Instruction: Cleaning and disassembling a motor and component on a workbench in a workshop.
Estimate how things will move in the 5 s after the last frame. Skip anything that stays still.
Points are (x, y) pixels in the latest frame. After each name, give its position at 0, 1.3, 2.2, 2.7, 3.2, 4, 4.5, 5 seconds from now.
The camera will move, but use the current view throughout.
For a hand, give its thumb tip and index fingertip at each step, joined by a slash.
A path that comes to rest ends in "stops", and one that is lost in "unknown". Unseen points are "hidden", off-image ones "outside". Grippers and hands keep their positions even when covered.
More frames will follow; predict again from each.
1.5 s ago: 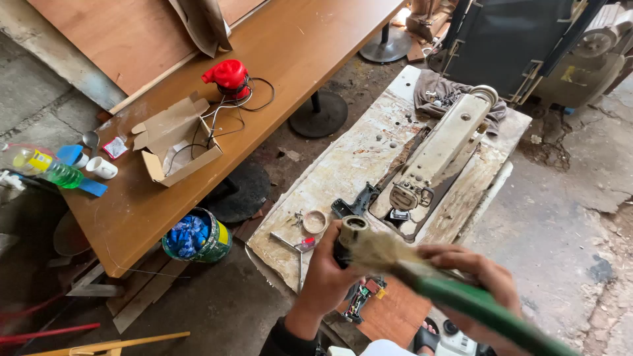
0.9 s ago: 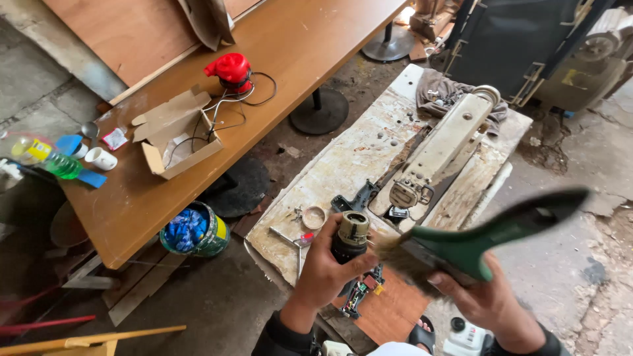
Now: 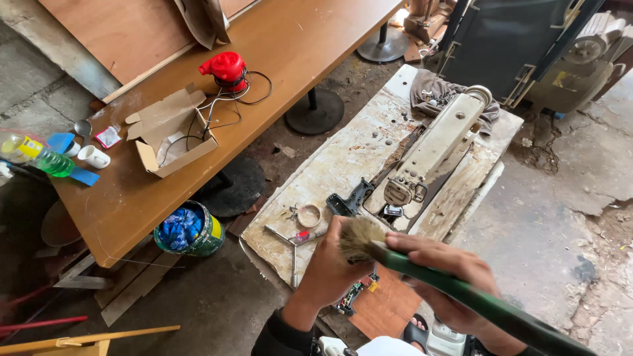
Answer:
green-handled paintbrush: (440, 283) (452, 267) (441, 262) (427, 270) (426, 270) (420, 264) (430, 263) (428, 273)
black drill gearbox with metal chuck: (354, 242) (342, 241) (341, 246) (345, 244) (342, 244) (331, 239) stops
left hand: (375, 260)/(359, 227) (367, 251)/(354, 223) (363, 262)/(344, 229) (361, 255)/(354, 232) (364, 262)/(349, 231) (356, 251)/(338, 223) (352, 250)/(336, 225) (356, 256)/(341, 220)
right hand: (406, 281)/(413, 257) (418, 268)/(420, 241) (416, 267)/(412, 243) (397, 271)/(398, 246) (396, 268)/(395, 243) (395, 265)/(391, 244) (402, 264)/(399, 242) (395, 268)/(393, 246)

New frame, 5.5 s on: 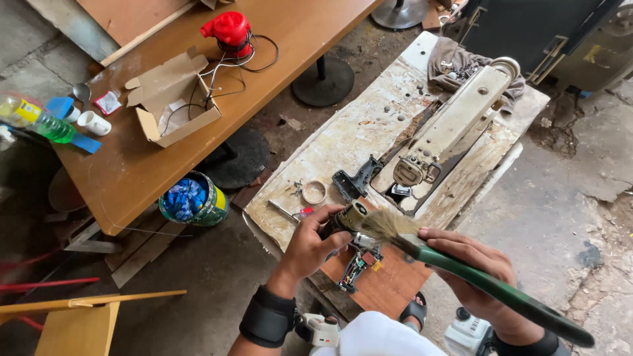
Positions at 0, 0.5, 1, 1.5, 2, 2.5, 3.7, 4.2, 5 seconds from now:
green-handled paintbrush: (460, 270) (491, 267) (491, 269) (473, 268) (424, 229) (415, 226) (405, 238) (414, 241) (459, 259)
black drill gearbox with metal chuck: (343, 222) (342, 239) (344, 255) (354, 248) (357, 229) (350, 232) (340, 221) (333, 215) (331, 222)
left hand: (349, 236)/(349, 215) (358, 259)/(347, 223) (358, 274)/(347, 237) (351, 260)/(357, 231) (352, 230)/(350, 216) (349, 240)/(345, 221) (354, 222)/(341, 210) (353, 219)/(347, 204) (339, 227)/(344, 219)
right hand: (430, 264)/(428, 239) (448, 271)/(451, 246) (453, 267)/(461, 246) (432, 268)/(447, 240) (401, 234)/(411, 211) (398, 234)/(405, 214) (385, 240)/(384, 215) (395, 242)/(394, 216) (425, 254)/(427, 228)

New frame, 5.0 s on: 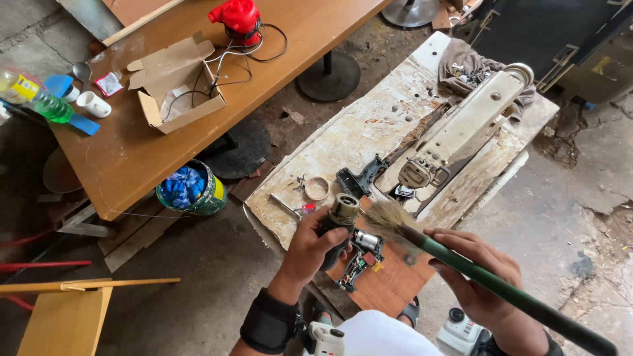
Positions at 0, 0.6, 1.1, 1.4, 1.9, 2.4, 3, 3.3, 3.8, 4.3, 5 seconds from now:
green-handled paintbrush: (470, 270) (476, 280) (483, 271) (493, 261) (470, 254) (444, 257) (430, 254) (445, 255) (447, 264) (463, 267) (451, 259)
black drill gearbox with metal chuck: (337, 223) (339, 240) (347, 252) (353, 254) (353, 251) (348, 235) (349, 231) (345, 229) (349, 234) (343, 234) (339, 227)
left hand: (346, 230)/(350, 221) (356, 262)/(355, 235) (356, 263)/(355, 231) (371, 266)/(358, 236) (374, 264)/(357, 233) (364, 245)/(349, 218) (370, 240)/(351, 215) (367, 238)/(349, 216) (360, 241)/(355, 228) (350, 241)/(349, 230) (356, 249)/(337, 214)
right hand: (434, 263)/(438, 237) (448, 275)/(451, 251) (444, 278)/(452, 249) (459, 267)/(468, 243) (431, 267)/(434, 239) (409, 269)/(409, 247) (399, 265)/(397, 244) (404, 263)/(403, 240) (406, 256)/(407, 242) (424, 255)/(427, 241) (415, 251)/(417, 235)

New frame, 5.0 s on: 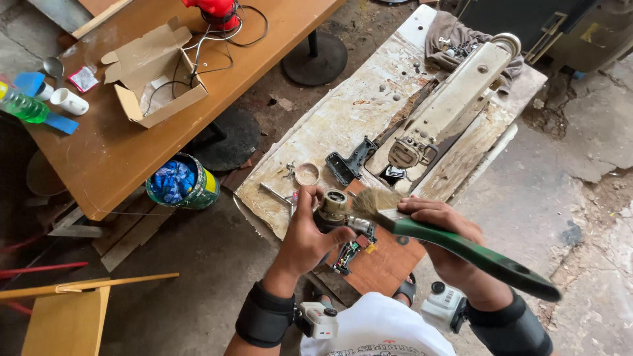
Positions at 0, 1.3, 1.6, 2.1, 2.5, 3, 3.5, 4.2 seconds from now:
green-handled paintbrush: (445, 239) (452, 238) (432, 245) (441, 242) (455, 233) (456, 232) (452, 231) (445, 240)
black drill gearbox with metal chuck: (331, 212) (333, 222) stops
left hand: (349, 233)/(329, 199) (326, 196)/(342, 208) (323, 194)/(342, 205) (333, 197)/(344, 193) (324, 190)/(344, 203) (321, 198)/(346, 199) (334, 211)/(340, 202) (327, 199)/(339, 202)
right hand: (409, 233)/(411, 217) (422, 235)/(426, 217) (407, 239)/(410, 223) (407, 238)/(410, 219) (425, 229)/(427, 213) (425, 227)/(427, 211) (424, 227)/(426, 210) (415, 234)/(420, 218)

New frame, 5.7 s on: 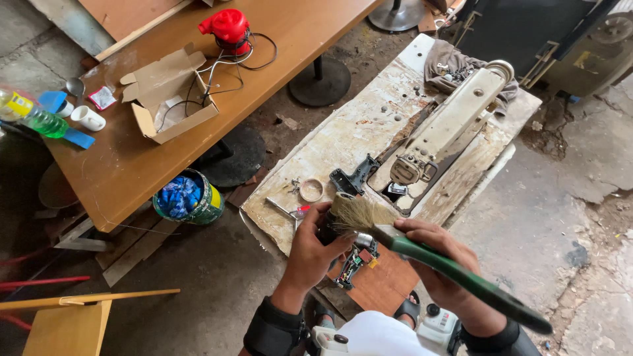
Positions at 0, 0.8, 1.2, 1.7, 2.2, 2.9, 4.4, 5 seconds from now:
green-handled paintbrush: (432, 261) (443, 253) (429, 264) (466, 263) (432, 247) (435, 264) (455, 256) (445, 252)
left hand: (354, 234)/(344, 208) (341, 226)/(346, 210) (357, 238)/(346, 207) (356, 233)/(340, 209) (345, 230)/(337, 211) (355, 236)/(342, 212) (345, 225)/(337, 202) (353, 233)/(338, 205)
right hand: (403, 255)/(407, 237) (418, 249)/(424, 233) (400, 253)/(405, 235) (424, 248)/(436, 232) (413, 244)/(410, 225) (409, 255)/(409, 238) (420, 248)/(423, 229) (416, 246)/(417, 228)

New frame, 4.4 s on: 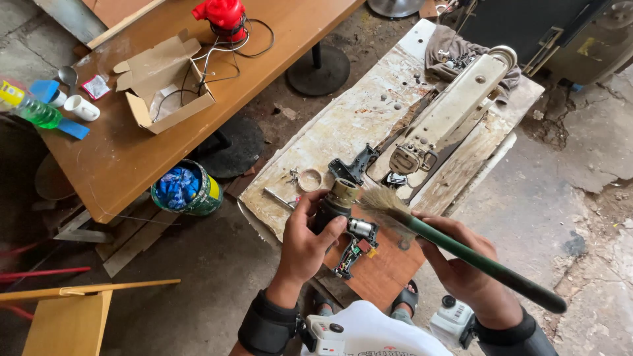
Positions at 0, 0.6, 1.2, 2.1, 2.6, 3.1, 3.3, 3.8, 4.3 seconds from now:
green-handled paintbrush: (455, 248) (444, 244) (428, 245) (453, 248) (438, 251) (434, 263) (442, 253) (443, 272) (441, 264)
black drill gearbox with metal chuck: (334, 208) (333, 216) (330, 220) (331, 211) (330, 211) (333, 219) (334, 217) (337, 221) (341, 218)
left hand: (343, 218)/(334, 195) (351, 227)/(335, 198) (333, 216)/(336, 201) (347, 224)/(332, 197) (342, 225)/(335, 203) (358, 236)/(343, 206) (349, 233)/(338, 211) (359, 230)/(347, 203) (357, 226)/(342, 201)
right hand: (419, 241)/(422, 221) (415, 239)/(416, 220) (412, 242)/(410, 221) (420, 241)/(421, 220) (416, 246)/(413, 227) (408, 254)/(407, 234) (418, 249)/(417, 230) (412, 258)/(419, 239) (413, 253)/(417, 233)

